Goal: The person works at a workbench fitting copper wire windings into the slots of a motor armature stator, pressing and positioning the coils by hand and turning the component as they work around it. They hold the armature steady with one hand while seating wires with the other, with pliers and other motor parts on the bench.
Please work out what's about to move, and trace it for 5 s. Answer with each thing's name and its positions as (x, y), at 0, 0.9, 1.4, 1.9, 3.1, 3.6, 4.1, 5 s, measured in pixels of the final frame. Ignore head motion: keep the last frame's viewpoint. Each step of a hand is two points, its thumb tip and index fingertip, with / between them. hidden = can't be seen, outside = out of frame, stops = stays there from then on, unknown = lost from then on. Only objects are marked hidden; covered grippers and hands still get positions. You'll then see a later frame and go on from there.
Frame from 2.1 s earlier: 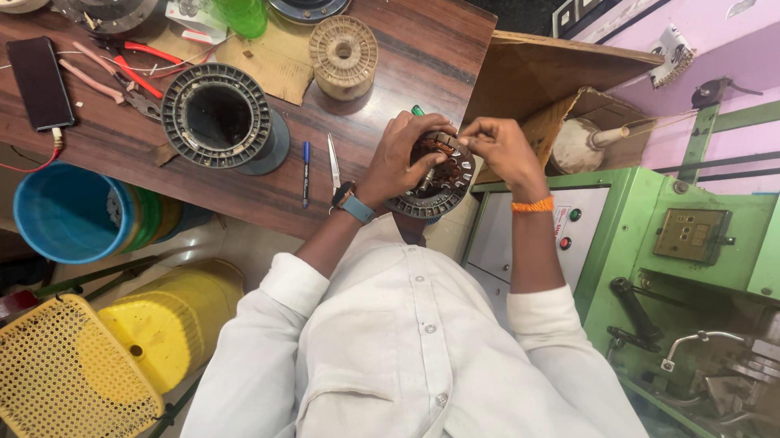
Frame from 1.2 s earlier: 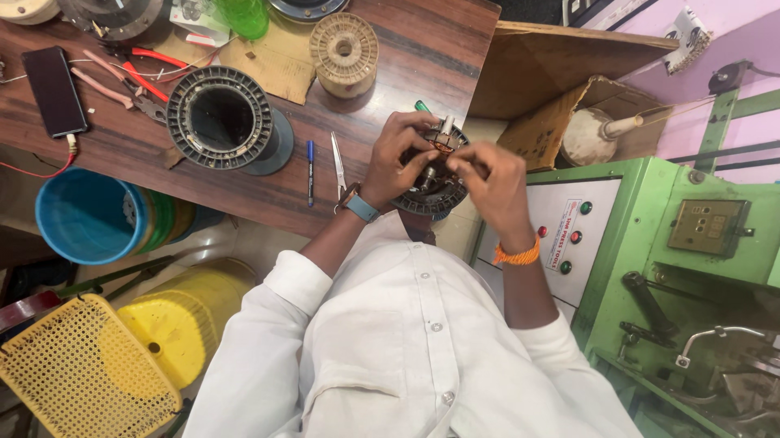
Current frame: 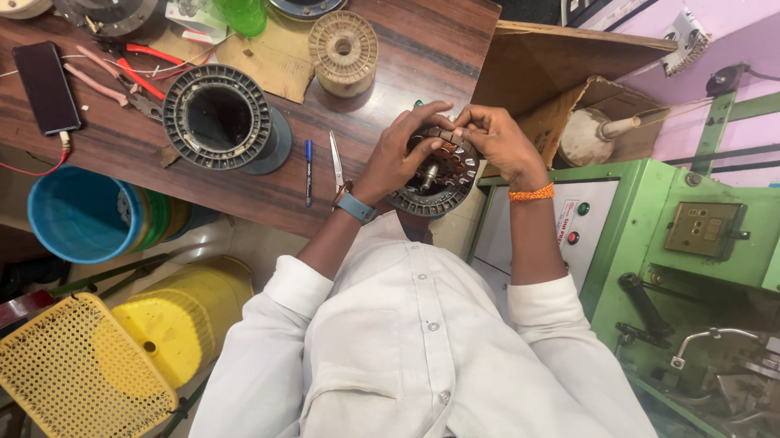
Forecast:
thin copper wire strand: (457, 130) (441, 164) (440, 143) (455, 129) (443, 125) (471, 142) (444, 168) (450, 158)
left hand: (439, 143)/(445, 102) (443, 155)/(455, 139) (433, 153)/(422, 153) (449, 155)/(443, 140) (438, 149)/(426, 150) (436, 153)/(444, 115) (435, 164)/(450, 149) (437, 157)/(429, 155)
right hand: (448, 128)/(449, 133) (448, 172)/(446, 165) (448, 141)/(448, 137) (440, 120)/(437, 122) (445, 121)/(444, 123) (472, 139)/(474, 143) (447, 168)/(449, 161) (455, 159)/(461, 155)

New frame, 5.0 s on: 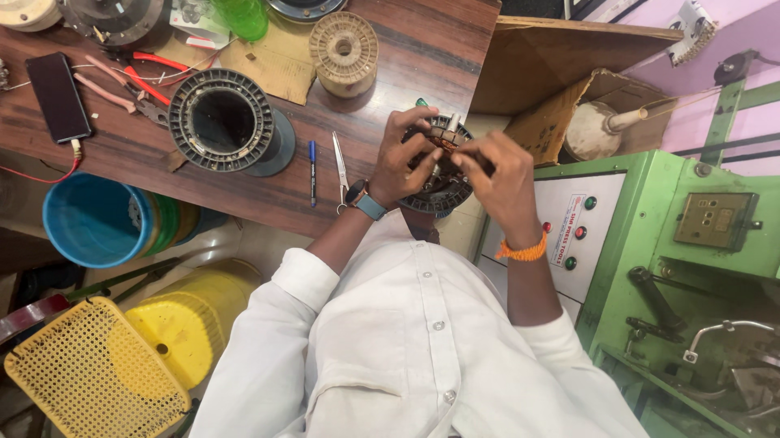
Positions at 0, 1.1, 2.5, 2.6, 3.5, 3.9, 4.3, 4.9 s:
thin copper wire strand: (452, 155) (474, 150) (451, 149) (452, 152) (455, 126) (442, 129) (471, 148) (443, 170)
left hand: (440, 154)/(431, 153) (448, 153)/(454, 135) (443, 145)/(464, 132) (439, 143)/(465, 135) (427, 150)/(420, 150) (439, 153)/(432, 146) (454, 165)/(456, 131) (449, 160)/(455, 150)
right hand: (458, 155)/(463, 151) (482, 153)/(481, 149) (454, 151)/(455, 143) (456, 154)/(456, 143) (460, 125)/(462, 123) (443, 128)/(442, 129) (473, 147)/(473, 143) (445, 170)/(449, 162)

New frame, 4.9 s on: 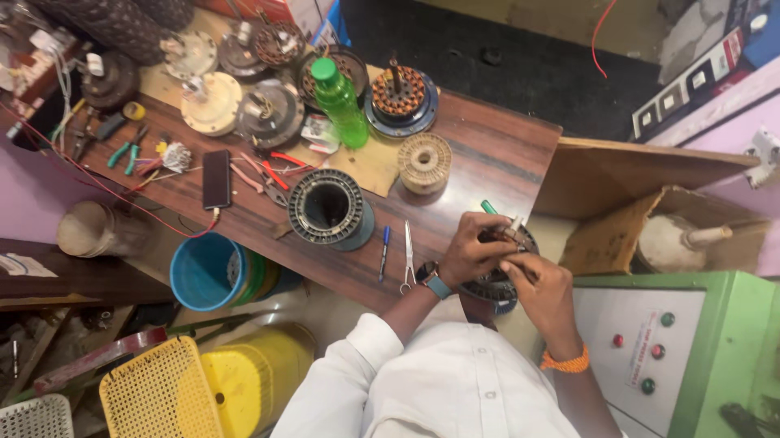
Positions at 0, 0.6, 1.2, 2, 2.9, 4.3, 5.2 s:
thin copper wire strand: (502, 264) (513, 220) (537, 243) (503, 265) (518, 224) (509, 253) (513, 222)
left hand: (509, 256)/(515, 247) (497, 242)/(488, 240) (505, 252)/(508, 215) (505, 258)/(509, 248) (504, 254)/(496, 227) (508, 250)/(515, 239) (500, 244)/(490, 242)
right hand: (505, 264)/(509, 258) (517, 219)/(519, 215) (539, 245)/(539, 244) (508, 268)/(509, 261) (516, 223)/(520, 223) (511, 254)/(514, 246) (509, 220)/(511, 220)

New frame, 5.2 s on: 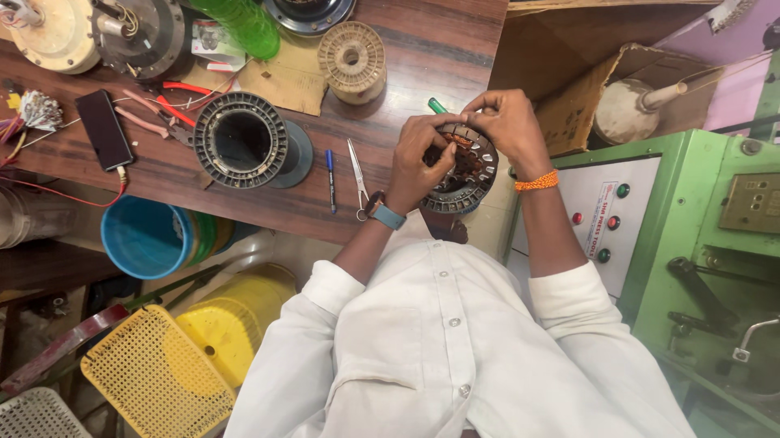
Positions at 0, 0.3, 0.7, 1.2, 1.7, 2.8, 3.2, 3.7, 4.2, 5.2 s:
thin copper wire strand: (466, 118) (498, 136) (473, 158) (471, 168) (468, 118) (460, 170) (479, 123) (490, 125) (486, 150) (476, 132)
left hand: (454, 147)/(442, 146) (458, 150)/(457, 116) (460, 149)/(467, 134) (469, 168)/(465, 156) (461, 144)/(452, 149) (470, 157)/(472, 151) (460, 145)/(450, 145) (472, 156)/(468, 115) (469, 147)/(470, 125) (465, 147)/(458, 145)
right hand: (460, 117)/(463, 116) (497, 136)/(498, 137) (478, 161)/(480, 154) (474, 167)/(478, 162) (472, 117)/(472, 118) (463, 169)/(465, 162) (482, 120)/(486, 116) (491, 123)/(491, 124) (487, 149)/(493, 145) (482, 131)/(485, 125)

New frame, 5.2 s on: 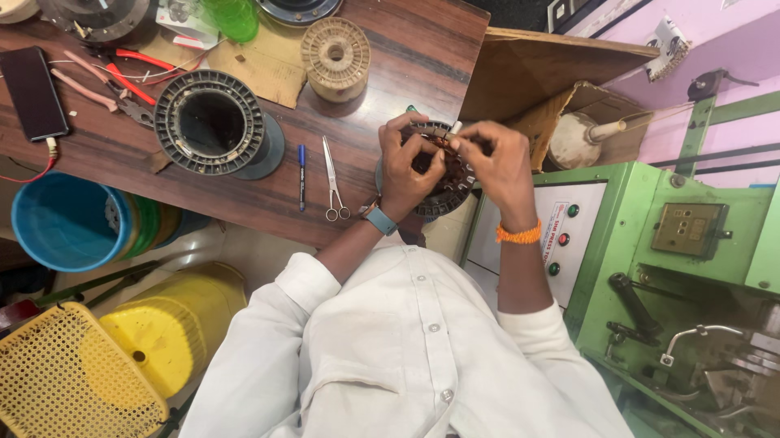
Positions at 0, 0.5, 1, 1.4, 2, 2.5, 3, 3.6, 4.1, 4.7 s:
thin copper wire strand: (452, 142) (453, 128) (470, 158) (452, 166) (457, 139) (452, 134) (476, 149) (453, 167) (454, 126) (453, 125)
left hand: (440, 156)/(434, 154) (442, 153)/(433, 150) (452, 165)/(461, 138) (450, 163)/(457, 150) (437, 156)/(433, 153) (438, 150)/(431, 145) (452, 164)/(461, 120) (446, 158)/(437, 156) (439, 150)/(428, 150) (439, 152)/(433, 147)
right hand: (458, 142)/(461, 137) (450, 127)/(449, 129) (477, 159)/(479, 154) (455, 167)/(461, 160) (462, 139)/(466, 133) (453, 135)/(449, 135) (480, 151)/(477, 146) (458, 165)/(460, 159) (450, 123)/(450, 125) (447, 118)/(445, 120)

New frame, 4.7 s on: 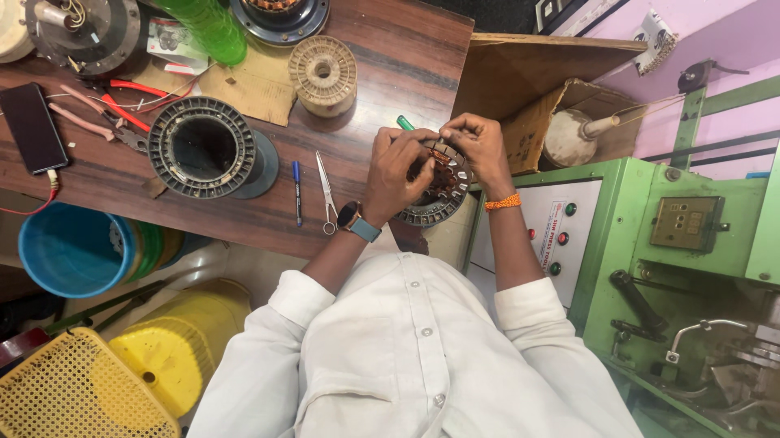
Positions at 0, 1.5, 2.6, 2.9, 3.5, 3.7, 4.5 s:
thin copper wire strand: (444, 133) (444, 128) (427, 177) (441, 169) (455, 137) (472, 154) (469, 157)
left hand: (431, 161)/(424, 157) (435, 161)/(427, 160) (435, 169)/(443, 155) (432, 165)/(428, 160) (435, 159)/(426, 154) (448, 179)/(453, 136) (452, 169)/(454, 139)
right hand: (438, 126)/(436, 128) (444, 127)/(443, 128) (426, 180)/(432, 171) (439, 175)/(443, 170) (451, 136)/(450, 140) (472, 152)/(473, 156) (472, 155)/(472, 156)

